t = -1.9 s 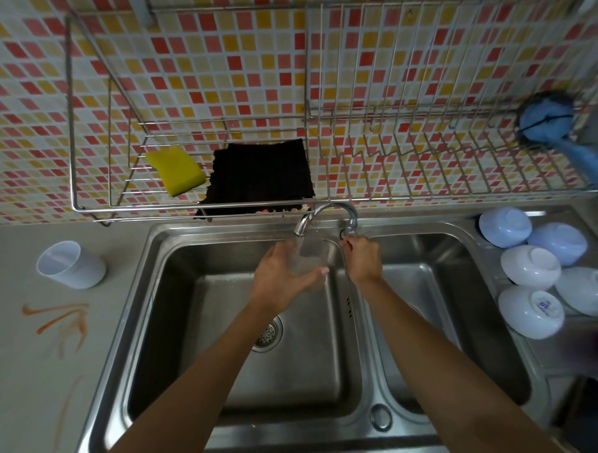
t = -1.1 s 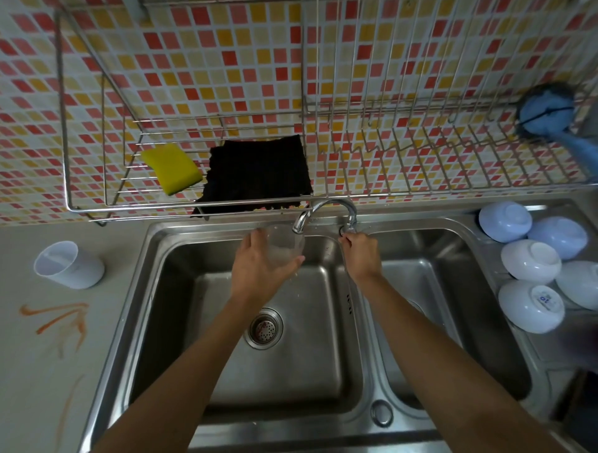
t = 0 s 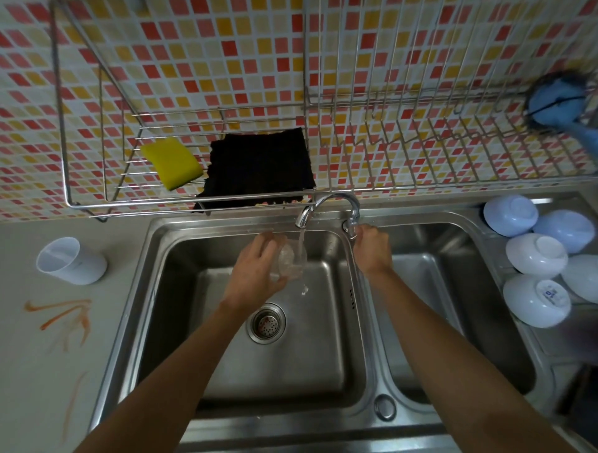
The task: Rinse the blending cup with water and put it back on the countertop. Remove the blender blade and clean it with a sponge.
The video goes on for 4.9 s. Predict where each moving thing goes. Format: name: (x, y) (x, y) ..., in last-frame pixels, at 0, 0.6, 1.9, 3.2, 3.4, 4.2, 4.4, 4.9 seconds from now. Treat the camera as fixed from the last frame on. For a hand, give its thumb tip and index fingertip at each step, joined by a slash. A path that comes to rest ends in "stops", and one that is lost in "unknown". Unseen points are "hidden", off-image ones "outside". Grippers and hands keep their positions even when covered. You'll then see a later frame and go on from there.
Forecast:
clear plastic blending cup: (288, 259) (263, 266) (270, 286) (182, 345) (131, 365) outside outside outside
left hand: (291, 281)/(285, 241) (254, 290)/(278, 263) (284, 303)/(267, 267) (194, 377)/(221, 335) (184, 364)/(157, 322) outside outside outside
right hand: (362, 233)/(357, 232) (360, 235)/(360, 233) (362, 234)/(357, 233) (288, 363)/(302, 329) (260, 361)/(278, 332) (95, 370)/(115, 341) (102, 378)/(117, 338) (81, 343)/(104, 317)

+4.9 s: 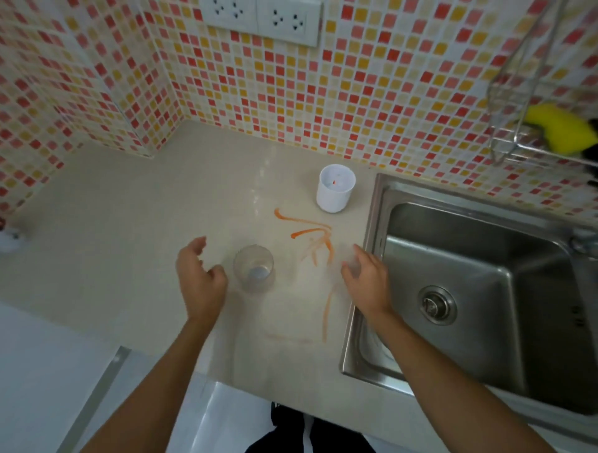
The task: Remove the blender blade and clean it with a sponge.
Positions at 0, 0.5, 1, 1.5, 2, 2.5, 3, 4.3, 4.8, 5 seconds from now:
blender blade with white shaft: (335, 181) (335, 181) (336, 186) (347, 162) (468, 231) (583, 219) (548, 203) (532, 238) (521, 227) (530, 229)
yellow sponge: (561, 129) (561, 129) (561, 129) (561, 129) (561, 129) (561, 129) (537, 118) (551, 243) (533, 232) (534, 228)
left hand: (214, 273)/(205, 243) (329, 163)/(332, 156) (335, 174)/(337, 174) (351, 141)/(350, 144) (475, 206)/(463, 210) (578, 185)/(566, 195) (534, 186)/(527, 187) (532, 231)/(530, 242) (525, 224)/(521, 231) (528, 219)/(522, 226)
right hand: (345, 264)/(355, 248) (324, 198)/(350, 171) (322, 192)/(346, 166) (353, 191)/(376, 160) (489, 257)/(503, 230) outside (538, 128)/(545, 90) (550, 256)/(566, 232) (535, 243)/(539, 222) (541, 238)/(542, 219)

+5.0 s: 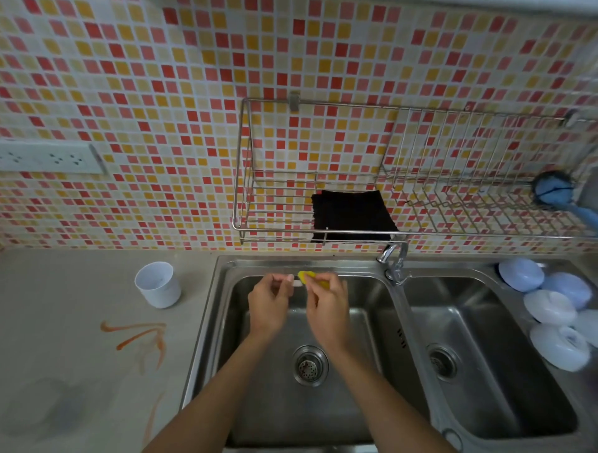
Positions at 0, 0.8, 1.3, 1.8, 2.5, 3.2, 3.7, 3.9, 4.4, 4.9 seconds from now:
blender blade with white shaft: (296, 283) (299, 283) (298, 286) (302, 280) (302, 277) (300, 271) (303, 276) (305, 279) (300, 279) (305, 272)
yellow sponge: (311, 279) (316, 283) (312, 290) (316, 278) (316, 277) (321, 276) (318, 278) (318, 282) (309, 275) (316, 268)
left hand: (290, 276)/(290, 283) (290, 281)/(290, 280) (292, 283)/(292, 280) (294, 279)/(295, 278) (300, 277)/(300, 271) (295, 273)/(294, 268) (298, 280)/(298, 270) (302, 283)/(303, 274) (300, 280)/(303, 277) (296, 273)/(297, 268)
right hand: (309, 287)/(305, 272) (311, 293)/(309, 272) (311, 298)/(309, 285) (314, 287)/(309, 268) (314, 286)/(311, 264) (319, 285)/(311, 265) (316, 282)/(314, 268) (319, 283)/(317, 273) (314, 288)/(309, 273) (322, 279)/(317, 264)

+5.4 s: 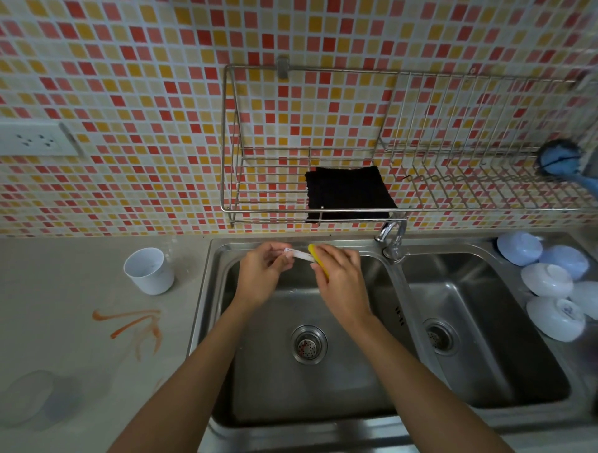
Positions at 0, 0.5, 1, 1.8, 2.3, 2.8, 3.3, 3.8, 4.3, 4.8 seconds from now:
yellow sponge: (317, 256) (315, 256) (308, 254) (304, 258) (310, 253) (302, 262) (308, 258) (318, 263) (312, 259) (317, 266)
left hand: (290, 254)/(289, 249) (292, 251)/(294, 254) (293, 260)/(293, 254) (293, 258)/(292, 251) (296, 258)/(295, 264) (295, 261)/(290, 258) (293, 259)/(289, 253) (299, 266)/(297, 258) (298, 259)/(298, 259) (292, 260)/(291, 254)
right hand: (314, 264)/(315, 244) (316, 262)/(315, 252) (314, 270)/(309, 250) (303, 264)/(302, 248) (311, 260)/(305, 251) (303, 270)/(301, 249) (309, 265)/(304, 245) (313, 272)/(313, 252) (314, 266)/(310, 250) (319, 275)/(316, 250)

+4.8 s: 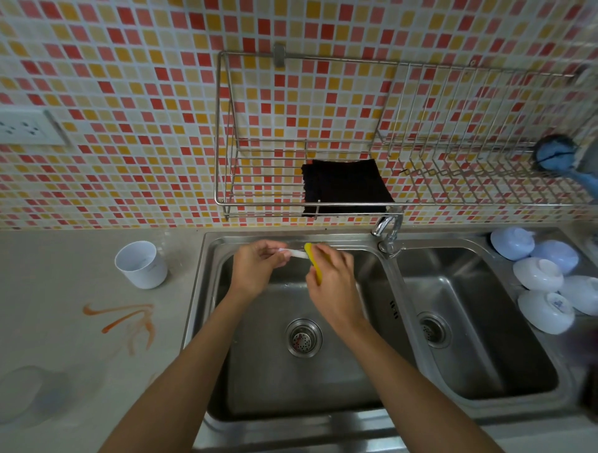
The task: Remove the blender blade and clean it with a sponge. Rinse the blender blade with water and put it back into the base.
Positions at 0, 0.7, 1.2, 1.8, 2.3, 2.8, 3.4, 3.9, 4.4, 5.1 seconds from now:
blender blade with white shaft: (294, 253) (298, 250) (285, 254) (268, 257) (259, 249) (267, 256) (338, 259) (364, 249) (376, 248) (377, 243)
yellow sponge: (313, 261) (326, 260) (323, 265) (299, 238) (269, 171) (265, 176) (270, 177) stops
left hand: (288, 254)/(287, 248) (283, 250)/(281, 252) (266, 256)/(267, 257) (250, 253)/(250, 262) (241, 253)/(243, 255) (252, 258)/(253, 260) (322, 261)/(326, 261) (353, 251)/(352, 247) (365, 249)/(367, 245) (370, 246)/(369, 240)
right hand: (315, 270)/(312, 245) (328, 274)/(325, 251) (323, 274)/(323, 259) (286, 242)/(299, 229) (259, 169)/(274, 167) (270, 174)/(270, 188) (388, 273)/(387, 261) (405, 246)/(398, 250) (393, 249)/(389, 253) (390, 252)/(385, 251)

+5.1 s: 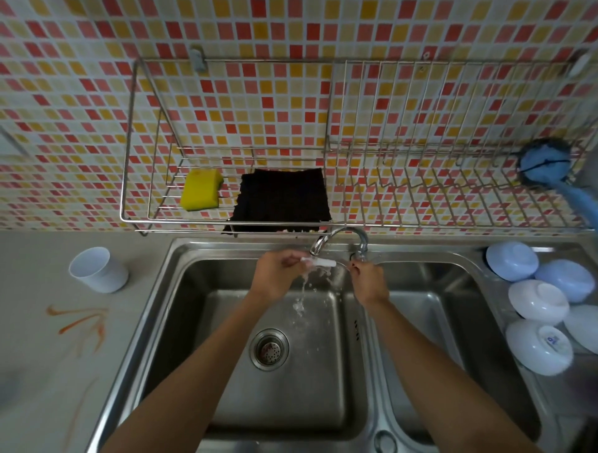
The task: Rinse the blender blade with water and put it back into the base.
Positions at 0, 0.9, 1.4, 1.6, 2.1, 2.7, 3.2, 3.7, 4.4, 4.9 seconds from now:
blender blade with white shaft: (320, 262) (321, 267) (311, 268) (299, 274) (297, 296) (275, 329) (208, 355) (58, 284) (70, 266) (82, 268)
left hand: (310, 264)/(312, 258) (307, 263)/(309, 264) (297, 263)/(300, 261) (289, 261)/(289, 264) (296, 293)/(296, 290) (266, 347)/(268, 338) (207, 356)/(207, 357) (38, 279)/(46, 280) (55, 259)/(67, 256) (73, 260)/(83, 248)
right hand: (353, 267)/(350, 265) (360, 264)/(355, 268) (371, 265)/(366, 262) (370, 271)/(369, 269) (333, 325)/(338, 307) (321, 343)/(330, 320) (280, 365)/(286, 345) (131, 322)/(156, 279) (65, 285)/(98, 251) (69, 280)/(98, 250)

